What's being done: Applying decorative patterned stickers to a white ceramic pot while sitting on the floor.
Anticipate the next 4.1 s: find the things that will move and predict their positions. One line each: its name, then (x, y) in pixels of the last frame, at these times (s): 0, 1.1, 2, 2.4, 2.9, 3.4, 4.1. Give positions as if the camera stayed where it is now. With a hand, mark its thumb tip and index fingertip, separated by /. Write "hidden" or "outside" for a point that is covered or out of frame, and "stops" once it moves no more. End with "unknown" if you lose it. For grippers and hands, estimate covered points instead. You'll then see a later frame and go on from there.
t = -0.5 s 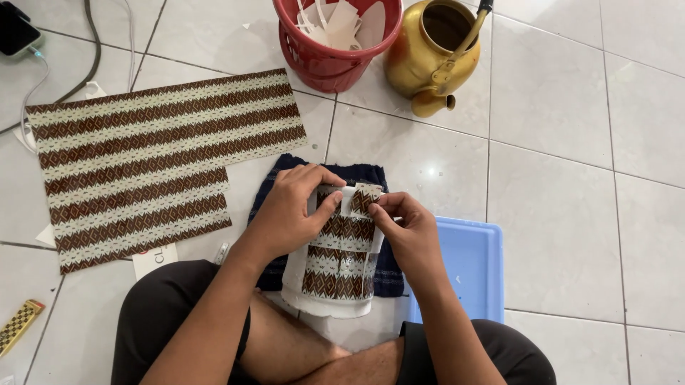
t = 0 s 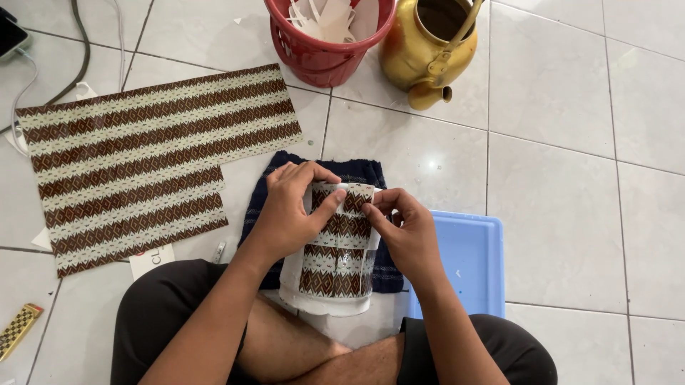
small brown patterned sticker: (359, 199) (353, 200) (346, 199) (345, 200) (346, 202) (344, 204) (354, 197)
small white backing paper: hidden hidden (360, 230) (381, 214) (407, 198) (380, 192) (400, 181)
left hand: (343, 194)/(338, 184) (337, 210)/(330, 185) (334, 209)/(330, 182) (338, 194)/(340, 184) (352, 204)/(358, 185) (345, 199)/(356, 191) (332, 179)/(339, 163)
right hand: (365, 207)/(370, 205) (358, 206)/(367, 206) (365, 235)/(371, 231) (389, 218)/(390, 218) (413, 199)/(417, 205) (390, 192)/(389, 202) (408, 179)/(407, 189)

